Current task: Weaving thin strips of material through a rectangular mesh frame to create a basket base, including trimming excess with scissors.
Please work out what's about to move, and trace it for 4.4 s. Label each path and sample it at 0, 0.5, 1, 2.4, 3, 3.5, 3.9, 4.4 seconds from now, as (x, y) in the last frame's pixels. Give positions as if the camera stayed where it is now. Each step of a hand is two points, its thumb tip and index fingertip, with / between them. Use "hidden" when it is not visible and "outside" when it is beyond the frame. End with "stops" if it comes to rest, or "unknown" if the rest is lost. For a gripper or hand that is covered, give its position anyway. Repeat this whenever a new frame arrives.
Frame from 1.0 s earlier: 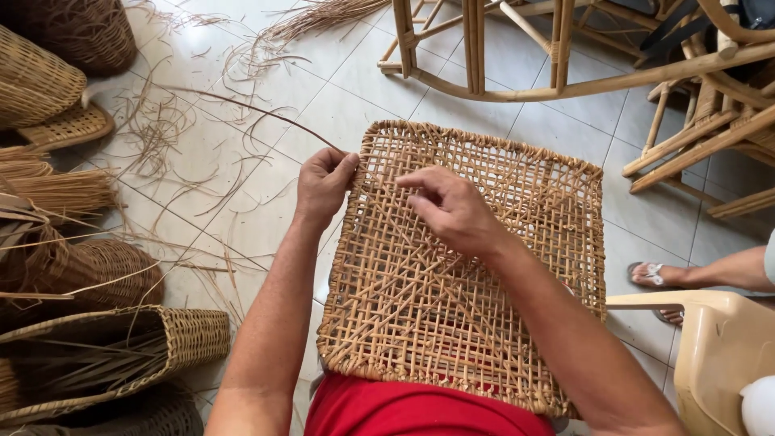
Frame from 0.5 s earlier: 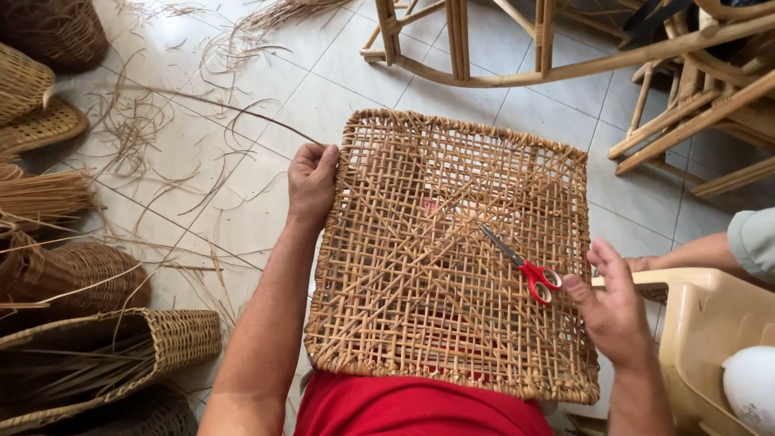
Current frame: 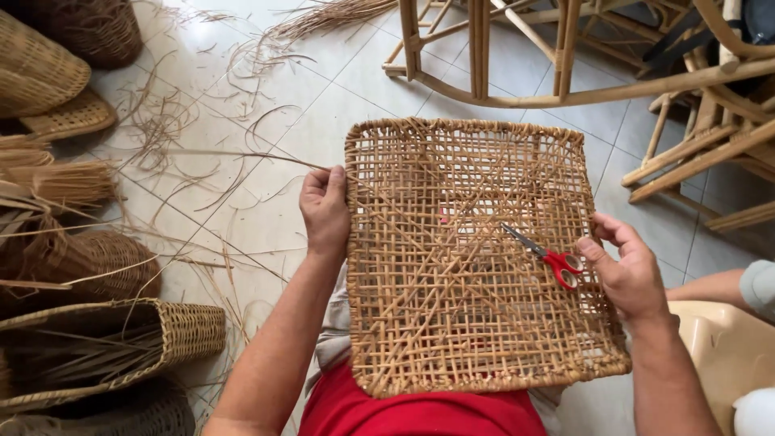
red-handled scissors: (547, 258) (547, 258) (535, 246) (522, 279) (489, 317) (496, 322) stops
long thin rattan strip: (230, 154) (218, 160) (207, 156) (202, 98) (198, 104) (191, 118) (252, 121) (239, 167)
left hand: (337, 168)/(337, 181) (329, 176)/(330, 188) (324, 178)/(325, 188) (342, 159)/(342, 167) (289, 135)/(288, 138) (171, 104)/(159, 108) (236, 97)/(223, 85) (353, 163)/(345, 177)
right hand: (583, 242)/(594, 215) (560, 275)/(573, 235) (520, 322)/(541, 269) (529, 300)/(529, 273) (487, 335)/(484, 299) (380, 185)/(361, 168) (376, 186)/(363, 176) (383, 192)/(365, 185)

